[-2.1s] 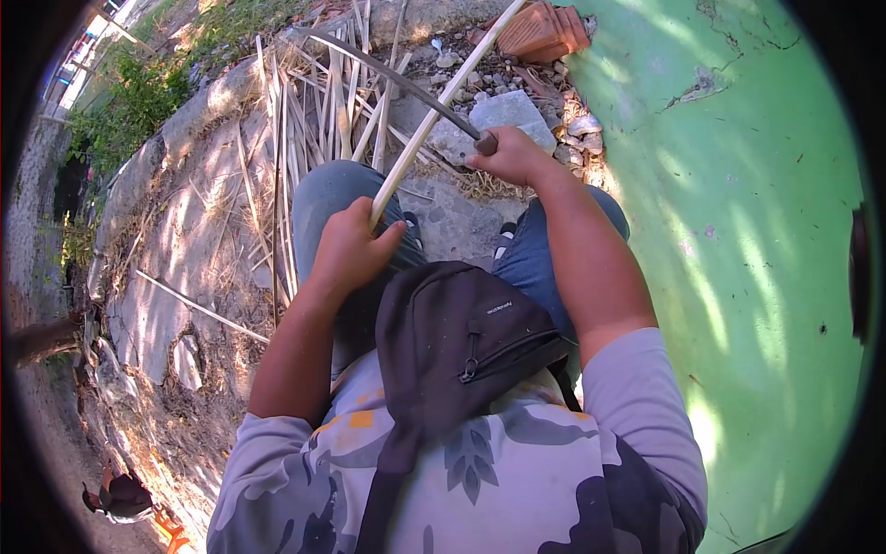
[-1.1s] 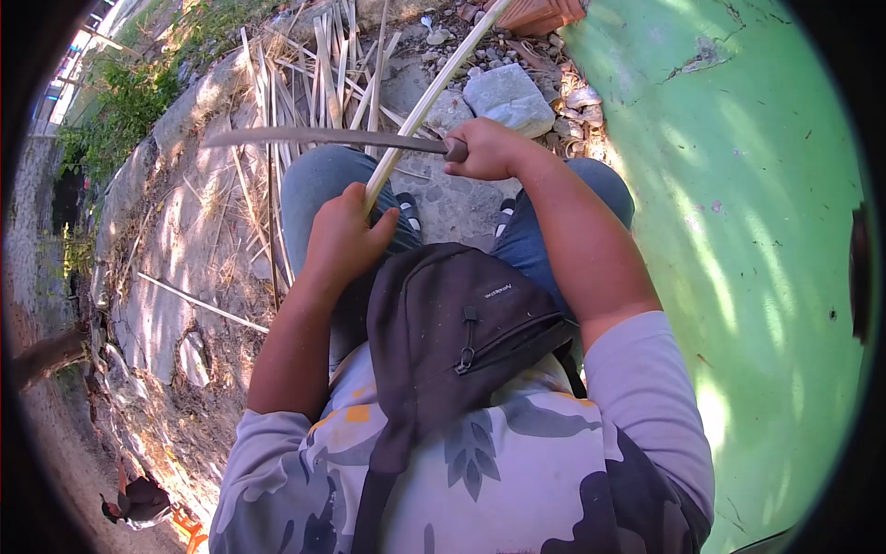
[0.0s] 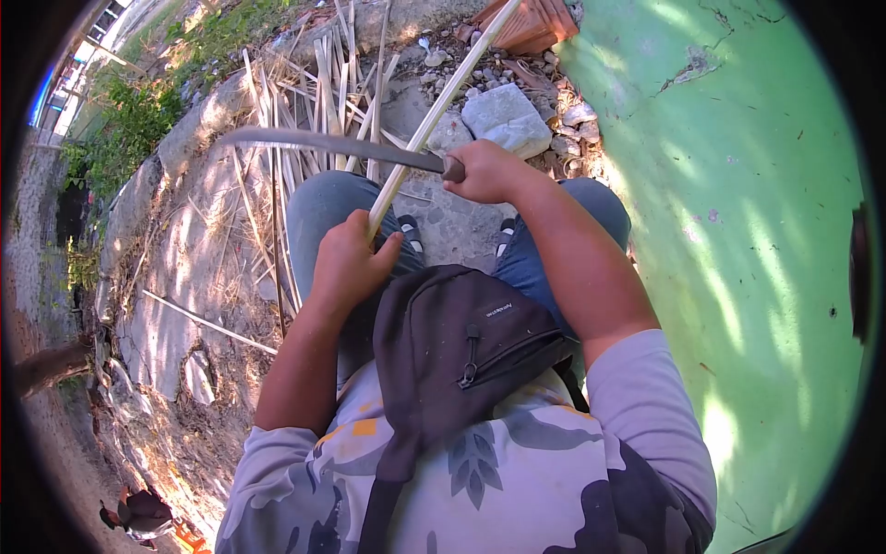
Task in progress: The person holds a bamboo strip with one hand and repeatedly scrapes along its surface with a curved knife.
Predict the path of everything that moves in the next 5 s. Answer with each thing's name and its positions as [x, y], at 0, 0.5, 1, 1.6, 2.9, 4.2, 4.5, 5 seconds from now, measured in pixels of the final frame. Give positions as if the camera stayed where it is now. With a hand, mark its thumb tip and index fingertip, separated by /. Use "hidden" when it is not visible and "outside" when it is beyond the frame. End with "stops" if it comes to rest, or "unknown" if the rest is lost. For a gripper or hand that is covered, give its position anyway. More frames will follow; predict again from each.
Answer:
long curved knife: [360, 148] [386, 99] [414, 73] [406, 65] [363, 136] [366, 155] [359, 136] [384, 96]
long bamboo strip: [438, 108] [447, 99] [444, 96] [419, 79] [449, 94] [459, 95] [441, 91] [440, 88]
left hand: [397, 237]/[369, 238] [396, 239]/[368, 239] [396, 242]/[365, 239] [389, 236]/[363, 233] [394, 243]/[367, 240] [388, 226]/[367, 241] [382, 224]/[365, 241] [381, 221]/[363, 238]
right hand: [448, 191]/[453, 178] [460, 170]/[468, 158] [462, 153]/[475, 147] [457, 154]/[472, 148] [451, 189]/[461, 176] [460, 188]/[466, 175] [453, 181]/[461, 172] [459, 167]/[467, 158]

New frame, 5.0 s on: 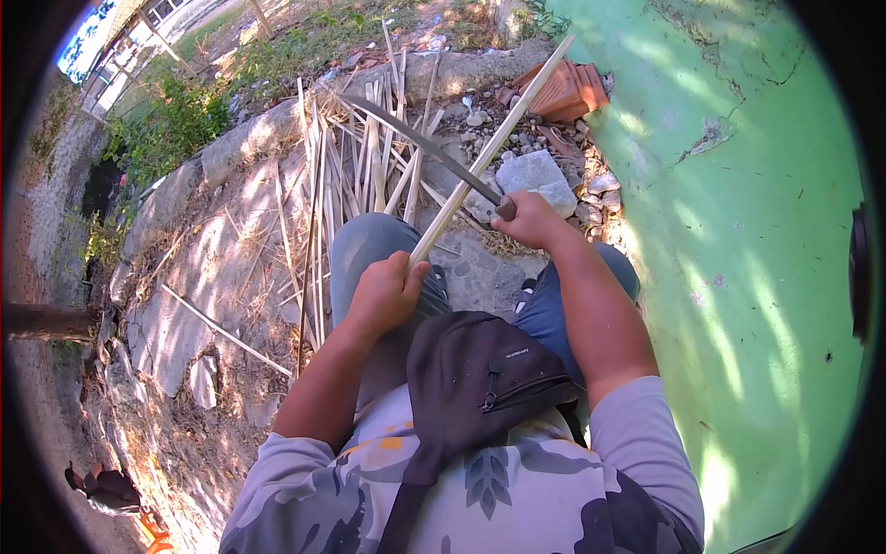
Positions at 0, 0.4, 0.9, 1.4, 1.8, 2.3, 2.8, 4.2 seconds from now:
long curved knife: [436, 152] [467, 133] [454, 150] [420, 213] [462, 143] [530, 109] [439, 164] [477, 134]
long bamboo strip: [489, 154] [494, 157] [495, 162] [505, 161] [504, 162] [506, 160] [492, 160] [497, 170]
left hand: [425, 264]/[406, 277] [426, 264]/[406, 276] [428, 272]/[408, 283] [429, 270]/[409, 280] [426, 271]/[408, 279] [425, 269]/[408, 277] [429, 273]/[405, 281] [439, 280]/[407, 282]
right hand: [494, 225]/[502, 218] [509, 212]/[517, 205] [506, 219]/[515, 212] [505, 231]/[507, 219] [510, 217]/[520, 209] [527, 186]/[538, 185] [504, 227]/[512, 220] [519, 210]/[520, 199]

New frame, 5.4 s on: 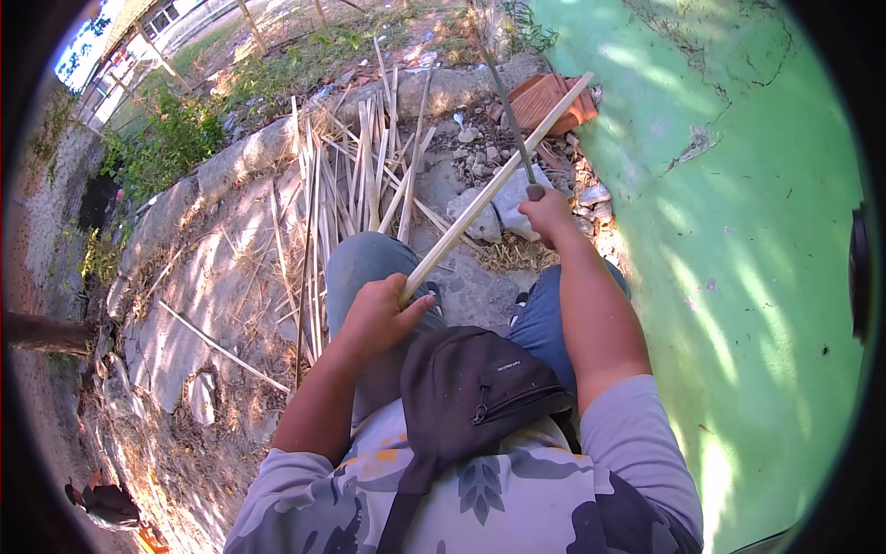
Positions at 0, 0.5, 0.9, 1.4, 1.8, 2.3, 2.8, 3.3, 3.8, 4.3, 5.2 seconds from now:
long curved knife: [515, 126] [419, 208] [457, 163] [462, 156] [422, 204] [421, 194] [478, 135] [463, 144] [405, 224] [470, 139] [416, 173]
long bamboo strip: [493, 187] [491, 180] [490, 181] [490, 189] [492, 181] [483, 168] [477, 168] [468, 164] [478, 168] [479, 163] [464, 127]
left hand: [430, 300]/[400, 301] [429, 300]/[399, 302] [430, 299]/[401, 300] [427, 302]/[398, 300] [428, 302]/[399, 303] [428, 296]/[399, 298] [426, 295]/[398, 297] [425, 295]/[399, 296] [423, 297]/[397, 296] [421, 288]/[403, 297] [414, 285]/[398, 284]
right hand: [520, 207]/[524, 201] [502, 244]/[505, 232] [503, 233]/[508, 223] [505, 228]/[511, 218] [501, 241]/[505, 231] [489, 246]/[494, 236] [503, 217]/[516, 215] [494, 224]/[501, 214] [483, 254]/[490, 242] [510, 209]/[523, 204] [500, 214]/[507, 204]

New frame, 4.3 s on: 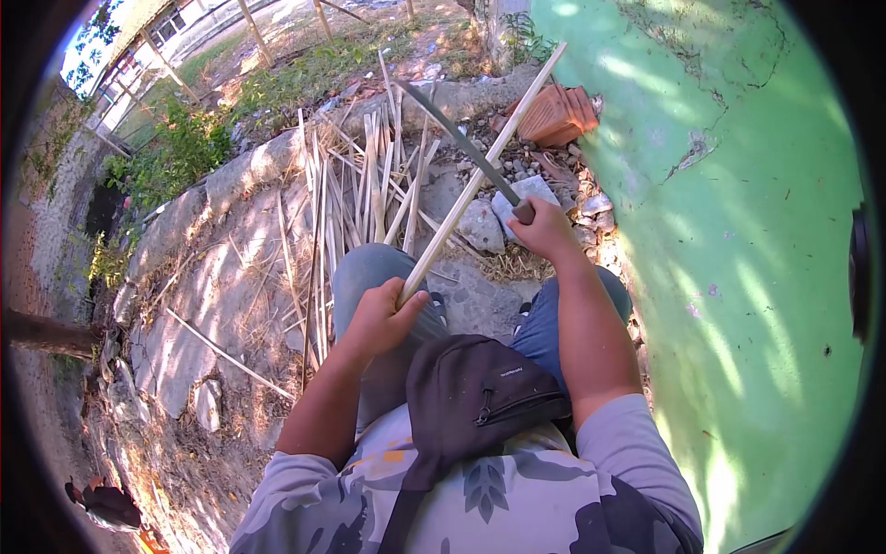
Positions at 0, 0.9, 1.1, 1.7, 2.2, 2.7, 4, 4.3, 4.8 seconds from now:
long curved knife: [471, 152] [418, 186] [407, 218] [419, 212] [445, 176] [454, 167] [451, 165] [397, 251] [419, 196]
long bamboo strip: [479, 176] [464, 142] [489, 165] [483, 175] [475, 176] [474, 190] [476, 188] [484, 192] [476, 184]
right hand: [510, 221]/[524, 215] [500, 226]/[507, 215] [491, 237]/[496, 228] [485, 258]/[489, 248] [492, 245]/[501, 240] [493, 238]/[505, 236] [496, 240]/[502, 231] [474, 264]/[480, 254] [481, 253]/[486, 244]

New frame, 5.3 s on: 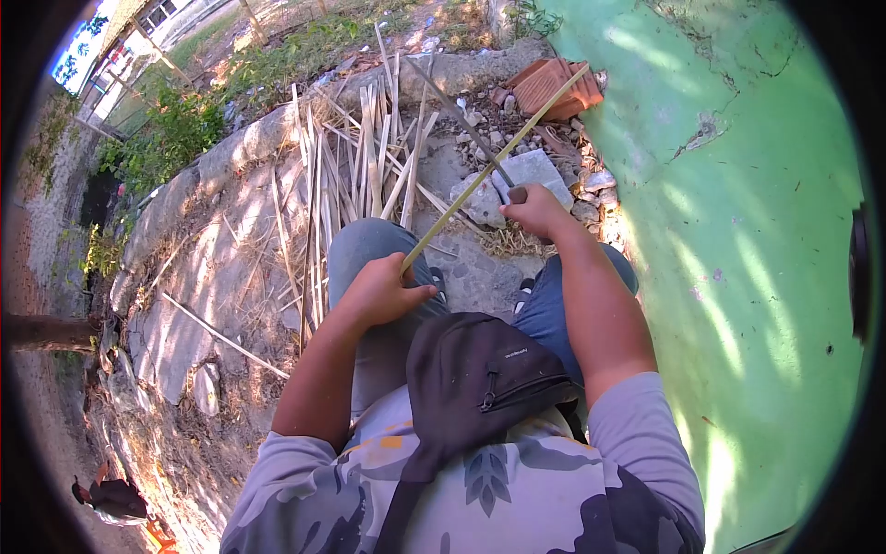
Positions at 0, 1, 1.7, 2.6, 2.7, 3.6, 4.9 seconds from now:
long curved knife: [471, 130] [423, 175] [458, 138] [583, 122] [588, 124] [627, 163] [426, 161]
long bamboo strip: [490, 168] [488, 166] [487, 166] [475, 185] [472, 186] [467, 179] [479, 163]
right hand: [501, 207]/[515, 208] [494, 232]/[495, 222] [494, 216]/[499, 207] [570, 145]/[572, 155] [577, 143]/[578, 155] [612, 150]/[614, 166] [488, 211]/[496, 201]

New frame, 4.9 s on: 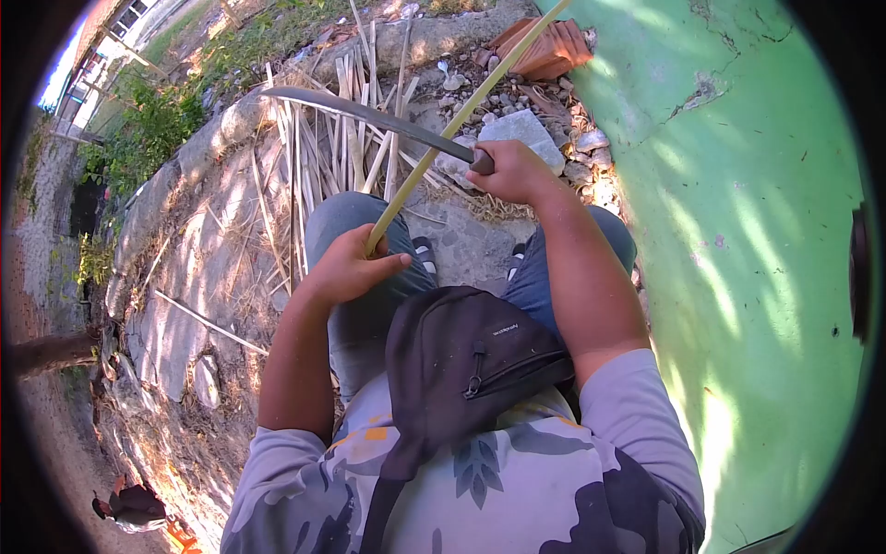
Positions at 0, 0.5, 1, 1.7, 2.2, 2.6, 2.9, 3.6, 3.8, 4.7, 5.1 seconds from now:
long curved knife: [399, 127] [422, 105] [425, 100] [384, 163] [379, 174] [382, 157] [403, 116] [393, 130] [373, 177] [360, 195] [363, 186]
long bamboo strip: [455, 125] [449, 117] [446, 114] [426, 116] [469, 113] [449, 102] [450, 107] [430, 119] [428, 119] [402, 169] [402, 173]
left hand: [406, 260]/[381, 256] [408, 258]/[382, 255] [406, 258]/[382, 255] [363, 212]/[379, 247] [385, 226]/[388, 255] [375, 226]/[381, 250] [379, 229]/[378, 252] [399, 245]/[376, 257] [392, 235]/[377, 253] [399, 280]/[379, 259] [407, 269]/[389, 248]
right hand: [469, 176]/[478, 165] [487, 180]/[491, 172] [481, 179]/[486, 169] [469, 194]/[473, 179] [473, 190]/[472, 179] [467, 193]/[474, 179] [477, 174]/[483, 167] [472, 182]/[474, 172] [464, 195]/[465, 185] [457, 202]/[458, 194] [459, 200]/[455, 193]

